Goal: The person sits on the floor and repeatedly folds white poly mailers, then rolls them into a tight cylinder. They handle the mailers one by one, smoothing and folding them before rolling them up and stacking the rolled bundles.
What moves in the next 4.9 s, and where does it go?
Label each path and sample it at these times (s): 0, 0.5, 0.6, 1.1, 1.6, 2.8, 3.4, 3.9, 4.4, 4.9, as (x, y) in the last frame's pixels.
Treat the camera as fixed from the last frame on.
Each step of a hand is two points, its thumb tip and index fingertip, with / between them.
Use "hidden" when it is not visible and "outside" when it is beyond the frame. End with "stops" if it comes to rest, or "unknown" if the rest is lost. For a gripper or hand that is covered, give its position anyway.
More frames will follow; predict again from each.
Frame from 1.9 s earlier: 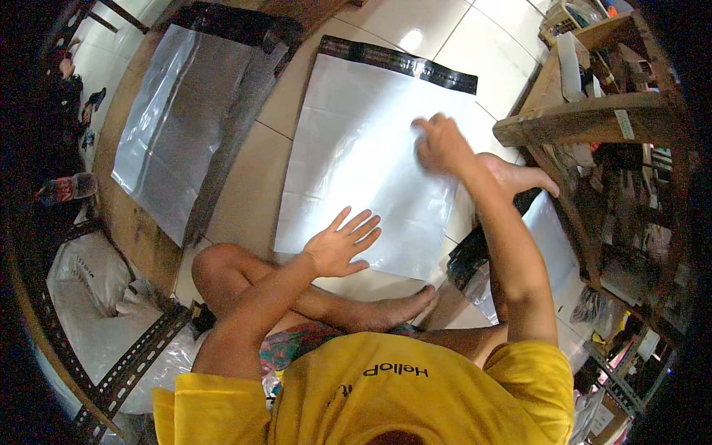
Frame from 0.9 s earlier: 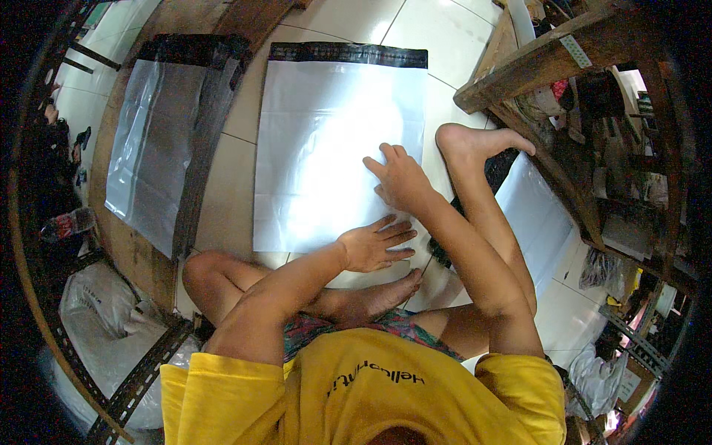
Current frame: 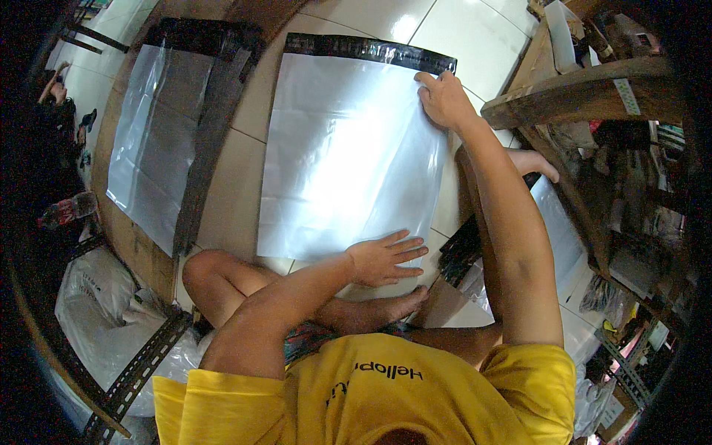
stack of white poly mailers with black flaps: (354, 152) (354, 152) (354, 152) (354, 152) (356, 146) (362, 147) (412, 58) (407, 60) (401, 54) (402, 52)
left hand: (394, 284)/(421, 271) (396, 283)/(422, 272) (395, 284)/(422, 272) (397, 284)/(420, 270) (402, 240)/(413, 213) (294, 120)/(285, 113) (364, 3)/outside (354, 9)/outside (317, 94)/(317, 62) (316, 91)/(314, 71)
right hand: (420, 91)/(418, 77) (380, 209)/(371, 172) (386, 173)/(381, 135) (408, 102)/(405, 70) (431, 160)/(449, 154) (440, 156)/(443, 149) (486, 59)/(491, 60) (471, 61)/(496, 67) (436, 152)/(454, 122) (440, 153)/(450, 132)

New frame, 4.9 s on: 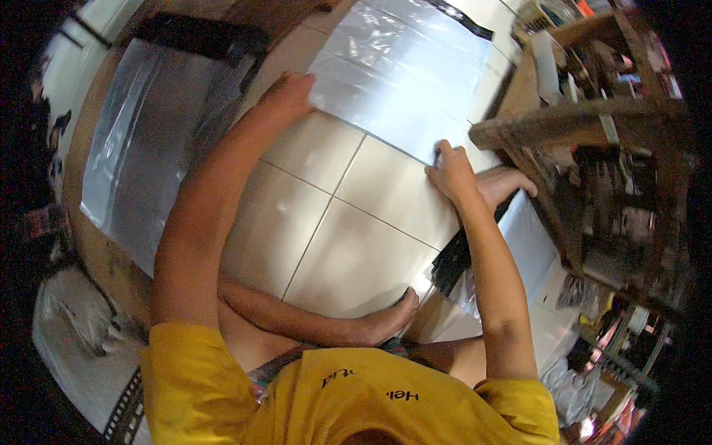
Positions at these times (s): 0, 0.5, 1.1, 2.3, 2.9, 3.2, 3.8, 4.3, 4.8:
stack of white poly mailers with black flaps: (521, 247) (521, 247) (521, 247) (488, 244) (494, 238) (496, 240) (467, 239) (467, 243) (473, 236)
left hand: (308, 106)/(307, 86) (336, 177)/(333, 156) (497, 300)/(503, 290) (439, 279)/(450, 270) (453, 267)/(457, 262) (437, 253)/(440, 248) (404, 236)/(403, 226) (410, 233)/(415, 220) (434, 269)/(438, 254)
right hand: (428, 170)/(437, 150) (481, 252)/(491, 235) (530, 332)/(539, 325) (469, 305)/(477, 294) (481, 303)/(485, 291) (493, 309)/(494, 300) (497, 314)/(495, 309) (483, 320)/(487, 302) (486, 313)/(493, 300)

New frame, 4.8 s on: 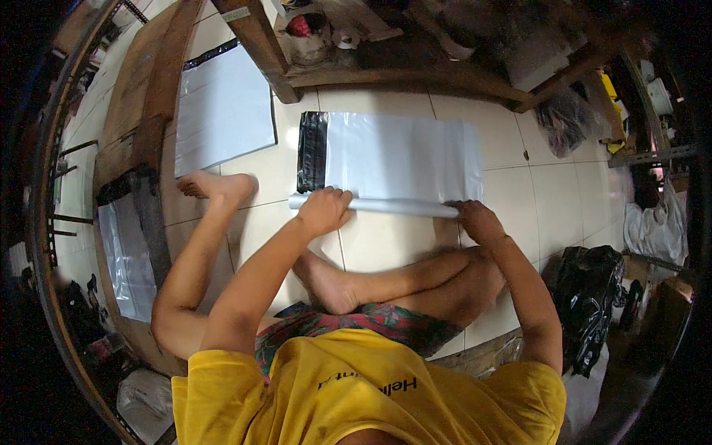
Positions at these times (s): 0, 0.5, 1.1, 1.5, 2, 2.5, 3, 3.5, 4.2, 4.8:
stack of white poly mailers with black flaps: (389, 164) (386, 176) (374, 178) (372, 172) (362, 188) (341, 186) (397, 266) (409, 285) (365, 310) (412, 305)
left hand: (345, 214)/(344, 200) (360, 220)/(366, 193) (365, 211)/(365, 182) (364, 188)/(371, 155) (356, 182)/(346, 183) (372, 216)/(331, 179) (374, 317)/(410, 265) (385, 336)/(411, 295) (361, 365)/(394, 303) (374, 371)/(419, 326)
right hand: (458, 220)/(457, 204) (466, 199)/(476, 182) (445, 198)/(447, 175) (415, 184)/(415, 156) (393, 210)/(390, 183) (330, 193)/(363, 126) (462, 271)/(416, 114) (505, 242)/(434, 116) (486, 250)/(433, 122) (532, 131)/(472, 84)

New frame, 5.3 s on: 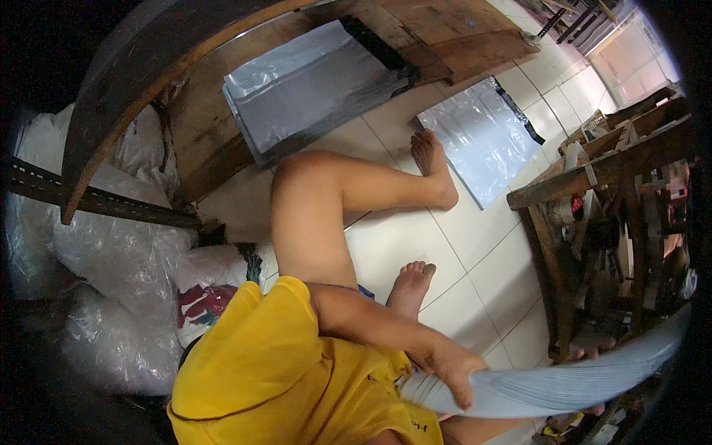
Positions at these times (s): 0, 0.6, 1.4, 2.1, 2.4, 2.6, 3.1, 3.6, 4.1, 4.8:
stack of white poly mailers with black flaps: (540, 392) (548, 384) (524, 431) (586, 348) (557, 325) (546, 313) (519, 322) (539, 312) (520, 312) (532, 319)
left hand: (459, 410)/(484, 396) (465, 416)/(498, 383) (448, 438)/(474, 434) (498, 353)/(546, 319) (489, 329)/(531, 286) (480, 322)/(517, 280) (462, 323)/(488, 281) (466, 304)/(493, 275) (467, 318)/(489, 270) (462, 318)/(483, 271)
right hand: (606, 373)/(613, 347) (607, 389)/(620, 362) (601, 408)/(621, 385) (564, 344)/(590, 361) (530, 306)/(562, 328) (500, 303)/(549, 321) (481, 313)/(518, 305) (513, 313)/(549, 308) (632, 323)/(646, 280) (597, 285)/(611, 260)

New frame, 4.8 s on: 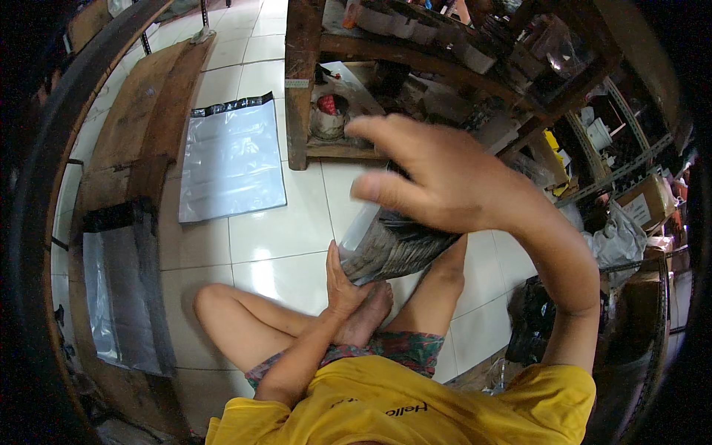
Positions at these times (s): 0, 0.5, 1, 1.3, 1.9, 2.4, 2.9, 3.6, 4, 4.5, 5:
stack of white poly mailers with black flaps: (395, 236) (394, 225) (406, 241) (403, 228) (399, 219) (392, 233) (398, 231) (400, 244) (395, 229) (402, 249) (397, 235)
left hand: (375, 277)/(334, 245) (360, 276)/(339, 240) (357, 279)/(335, 245) (360, 276)/(336, 245) (369, 274)/(337, 241) stops
right hand: (363, 192)/(364, 134) (358, 155)/(360, 109) (353, 170)/(361, 127) (356, 151)/(355, 100) (439, 76)/(412, 62) (343, 159)/(342, 107) (356, 150)/(352, 90) (326, 187)/(327, 121) (374, 156)/(358, 96) (342, 170)/(328, 105) (355, 188)/(336, 122)

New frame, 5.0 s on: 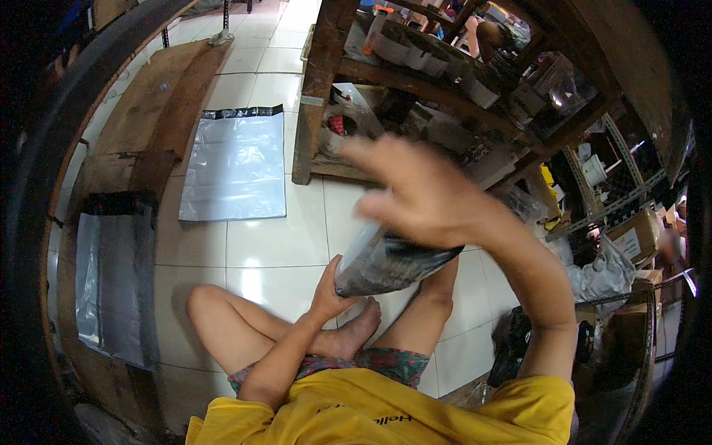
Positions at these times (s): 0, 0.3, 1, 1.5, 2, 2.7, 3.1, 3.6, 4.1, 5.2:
stack of white poly mailers with black flaps: (392, 254) (399, 253) (396, 272) (406, 241) (407, 243) (397, 236) (411, 225) (407, 255) (390, 245) (402, 248)
right hand: (364, 204)/(351, 144) (361, 196)/(347, 138) (346, 216)/(333, 141) (467, 162)/(456, 101) (427, 270)/(439, 162) (432, 243)/(412, 169) (445, 221)/(437, 154) (402, 198)/(397, 132) (365, 168)/(364, 128) (386, 201)/(373, 131)

